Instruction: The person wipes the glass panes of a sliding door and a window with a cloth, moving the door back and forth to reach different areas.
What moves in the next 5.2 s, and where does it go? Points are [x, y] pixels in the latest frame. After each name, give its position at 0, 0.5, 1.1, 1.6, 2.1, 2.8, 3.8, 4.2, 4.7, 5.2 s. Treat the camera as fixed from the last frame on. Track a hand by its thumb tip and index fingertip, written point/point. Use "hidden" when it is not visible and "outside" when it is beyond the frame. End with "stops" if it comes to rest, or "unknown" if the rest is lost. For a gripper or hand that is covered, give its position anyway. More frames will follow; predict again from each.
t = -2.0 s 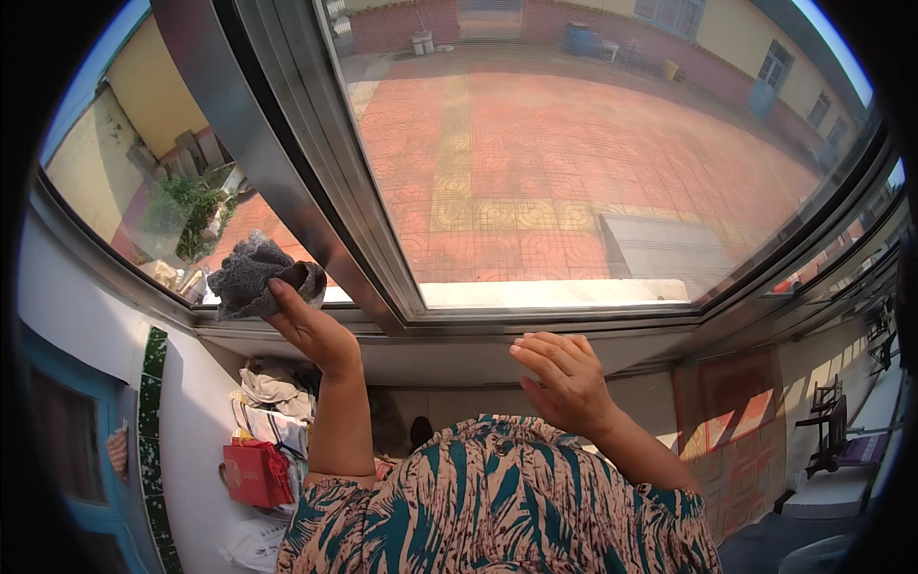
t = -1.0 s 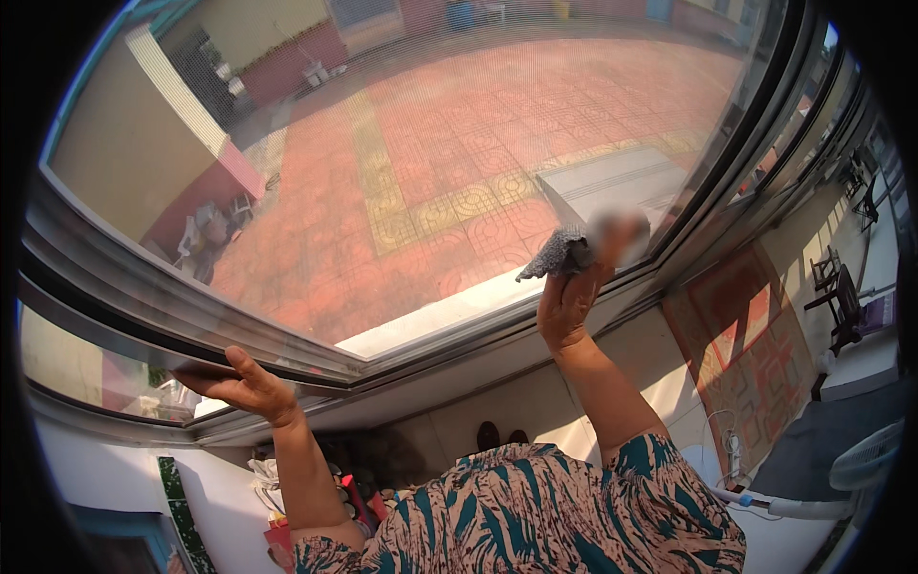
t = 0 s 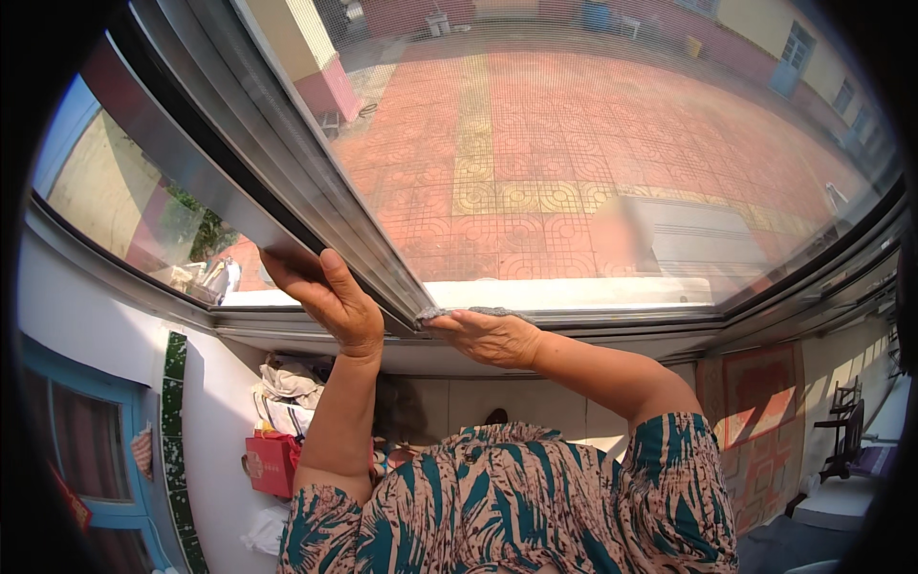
gray cleaning cloth: [466, 313] [801, 181] [423, 93] [360, 214] outside [736, 297] [570, 342] [482, 358] [695, 337] [614, 331]
left hand: [326, 256]/[264, 246] [321, 259]/[260, 248] [330, 265]/[266, 251] [332, 263]/[273, 245] [300, 266]/[250, 255] [264, 263]/[231, 258] [333, 268]/[262, 257] [388, 262]/[291, 250] [345, 260]/[276, 249] [341, 263]/[270, 249]
right hand: [458, 335]/[443, 320] [772, 193]/[816, 171] [459, 149]/[406, 105] [395, 254]/[350, 223] [658, 19]/outside [741, 308]/[769, 286] [575, 327]/[550, 327] [489, 334]/[463, 342] [709, 326]/[696, 324] [609, 344]/[630, 320]

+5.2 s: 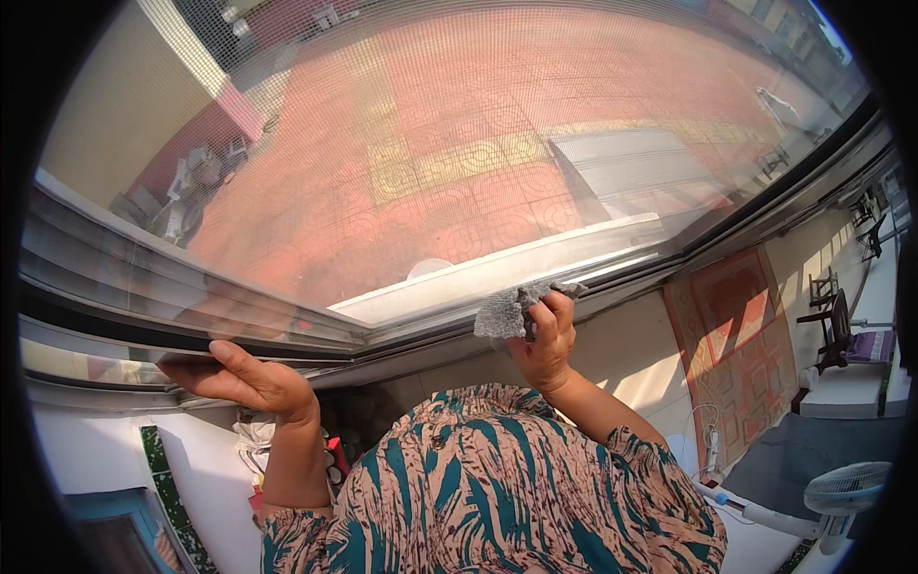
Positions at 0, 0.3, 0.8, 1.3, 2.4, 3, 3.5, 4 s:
gray cleaning cloth: [516, 310] [388, 339] [162, 181] [285, 295] hidden [739, 183] [657, 226] hidden
left hand: [214, 347]/[161, 355] [225, 338]/[164, 344] [223, 378]/[186, 324] [227, 368]/[200, 308] [232, 325]/[184, 327] [190, 330]/[163, 333] [288, 357]/[256, 358] [450, 441]/[447, 440]
right hand: [518, 322]/[527, 297] [398, 361]/[373, 349] [239, 274]/[184, 237] [351, 303]/[295, 292] unknown

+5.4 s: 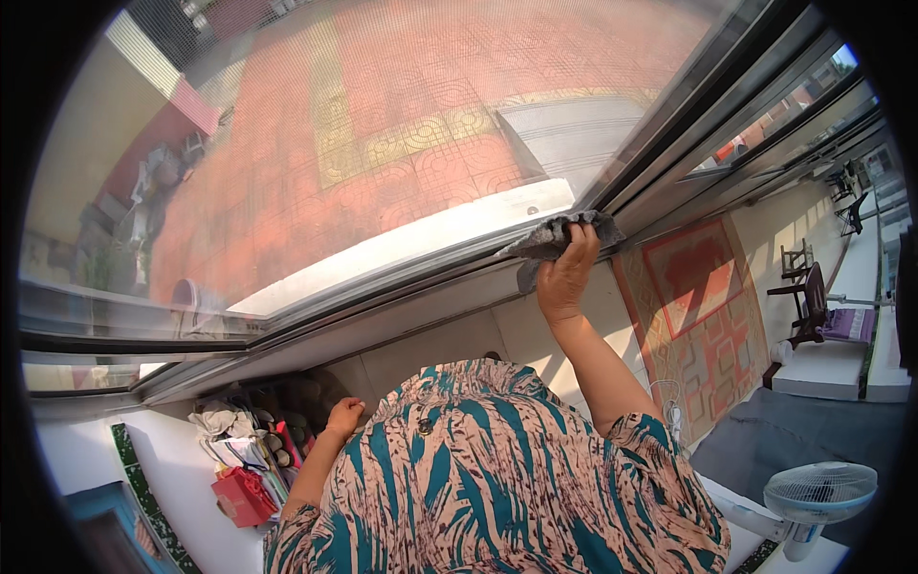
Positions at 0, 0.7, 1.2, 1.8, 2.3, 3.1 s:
gray cleaning cloth: [552, 238] [365, 329] [318, 372] [254, 354] [384, 290] outside
metal-framed sliding glass window panel: [79, 376] [79, 376] [79, 376] [93, 387] [170, 173] hidden
left hand: [363, 403]/[358, 401] [361, 390]/[366, 381] [315, 379]/[319, 365] [249, 343]/[236, 346] [382, 297]/[371, 274] unknown
right hand: [551, 257]/[569, 224] [394, 337]/[372, 314] [367, 404]/[342, 376] [461, 331]/[454, 312] [529, 306]/[525, 292] [547, 285]/[546, 271]

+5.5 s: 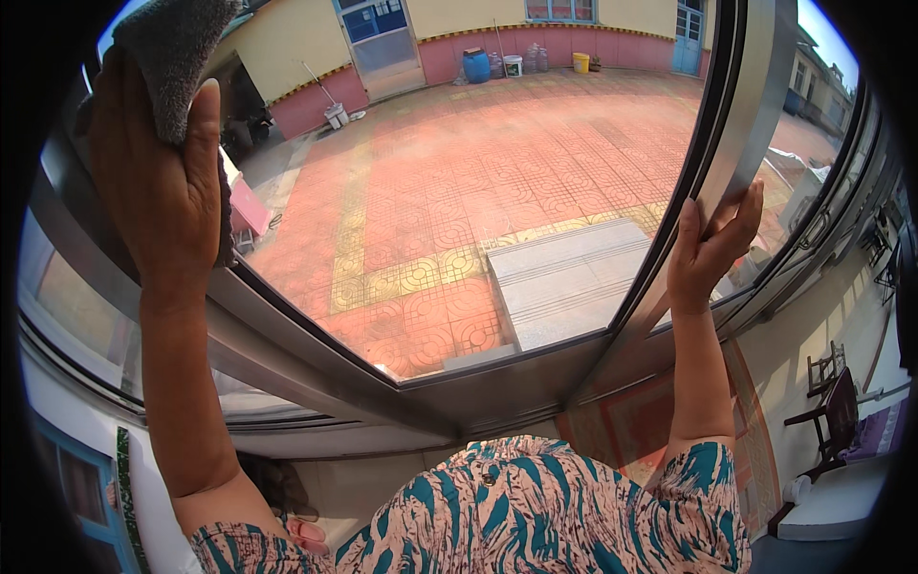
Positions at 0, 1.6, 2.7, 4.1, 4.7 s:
gray cleaning cloth: [175, 65] hidden [474, 383] [642, 59] [618, 219]
right hand: [682, 201]/[749, 187] [674, 210]/[736, 191] [695, 207]/[750, 190] [638, 240]/[701, 195] [648, 244]/[702, 202]

